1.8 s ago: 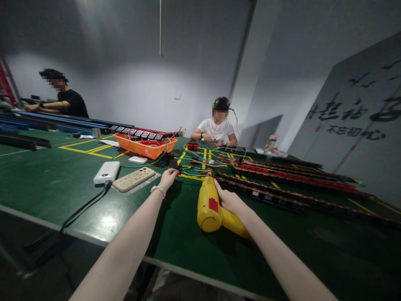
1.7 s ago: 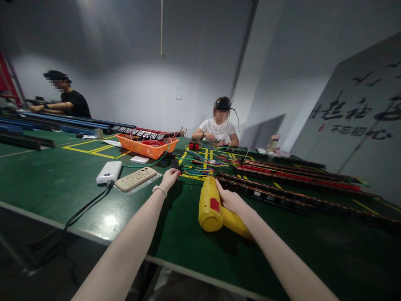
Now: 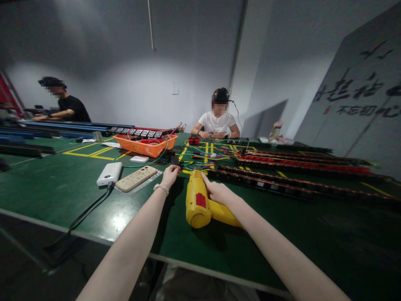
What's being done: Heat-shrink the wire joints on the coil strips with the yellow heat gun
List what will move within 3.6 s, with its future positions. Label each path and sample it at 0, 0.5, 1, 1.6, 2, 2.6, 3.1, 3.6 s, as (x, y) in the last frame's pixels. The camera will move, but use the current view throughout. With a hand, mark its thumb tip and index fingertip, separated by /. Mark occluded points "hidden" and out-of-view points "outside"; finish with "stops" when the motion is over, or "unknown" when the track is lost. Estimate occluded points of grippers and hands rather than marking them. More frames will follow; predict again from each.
yellow heat gun: (201, 204) (215, 202) (215, 202) (207, 204) (199, 205) (185, 205) (195, 205) (216, 202)
right hand: (210, 194)/(201, 171) (224, 192)/(218, 170) (223, 192)/(216, 170) (214, 194)/(207, 172) unknown

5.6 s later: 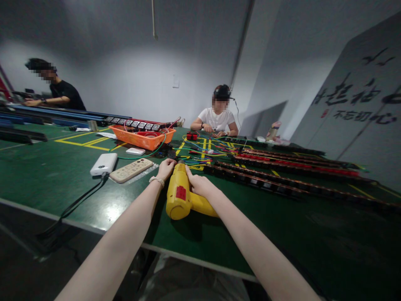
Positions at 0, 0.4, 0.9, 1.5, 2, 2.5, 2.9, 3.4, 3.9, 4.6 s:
yellow heat gun: (182, 196) (191, 198) (210, 196) (193, 197) (179, 196) (183, 199) (203, 196) (208, 196) (198, 197) (177, 199)
right hand: (191, 188)/(188, 167) (201, 189)/(194, 166) (221, 188)/(215, 166) (203, 188)/(196, 166) (191, 186)/(184, 163) (195, 190)/(187, 166) (213, 188)/(208, 166) (216, 188)/(212, 166) (207, 189)/(200, 167) (187, 188)/(181, 165)

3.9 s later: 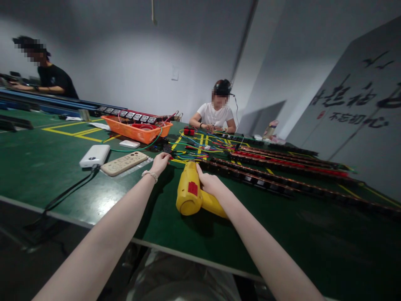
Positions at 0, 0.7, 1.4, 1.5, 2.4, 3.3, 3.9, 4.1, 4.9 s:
yellow heat gun: (192, 192) (171, 193) (183, 195) (189, 194) (200, 192) (173, 192) (181, 192) (190, 192) (205, 193)
right hand: (202, 185)/(196, 163) (182, 183)/(176, 160) (194, 186)/(188, 162) (200, 186)/(194, 162) (209, 185)/(203, 163) (183, 183)/(177, 161) (192, 184)/(185, 161) (200, 184)/(195, 161) (215, 184)/(210, 162)

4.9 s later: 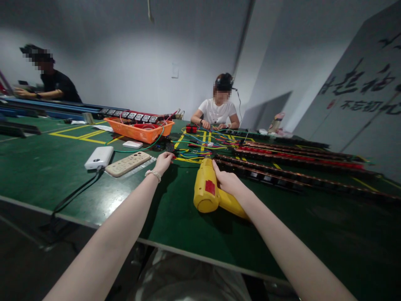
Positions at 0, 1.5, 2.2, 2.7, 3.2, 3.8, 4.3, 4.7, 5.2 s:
yellow heat gun: (210, 191) (185, 193) (178, 195) stops
left hand: (173, 155)/(175, 156) (173, 155)/(175, 156) (184, 148)/(192, 144) unknown
right hand: (220, 182)/(213, 159) (195, 183)/(188, 158) (189, 182)/(182, 167) (189, 182)/(181, 159) unknown

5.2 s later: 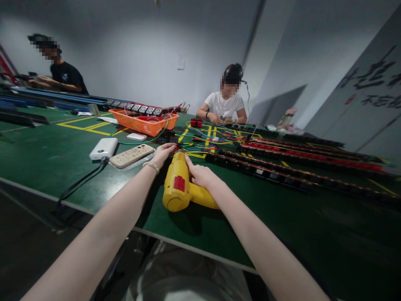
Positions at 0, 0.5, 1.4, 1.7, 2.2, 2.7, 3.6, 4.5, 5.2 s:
yellow heat gun: (180, 187) (200, 187) (210, 191) (210, 191) (186, 191) (173, 186) (203, 189) (185, 188) (175, 186)
right hand: (192, 177)/(185, 153) (211, 179)/(206, 155) (219, 181)/(212, 157) (220, 181)/(212, 156) (198, 180)/(191, 155) (186, 176)/(180, 151) (213, 180)/(208, 156) (197, 179)/(189, 155) (187, 175)/(179, 150)

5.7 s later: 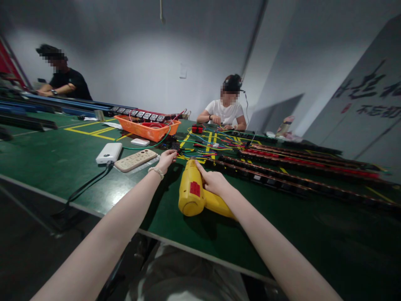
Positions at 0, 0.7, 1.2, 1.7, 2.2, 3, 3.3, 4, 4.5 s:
yellow heat gun: (195, 192) (211, 192) (185, 189) (178, 191) (178, 191) (212, 189) (214, 189) (188, 188) (180, 186)
right hand: (206, 183)/(198, 159) (220, 182)/(213, 160) (195, 181)/(188, 157) (191, 180)/(182, 157) (191, 180)/(182, 156) (223, 181)/(216, 159) (223, 181)/(217, 159) (199, 179)/(190, 156) (192, 177)/(185, 155)

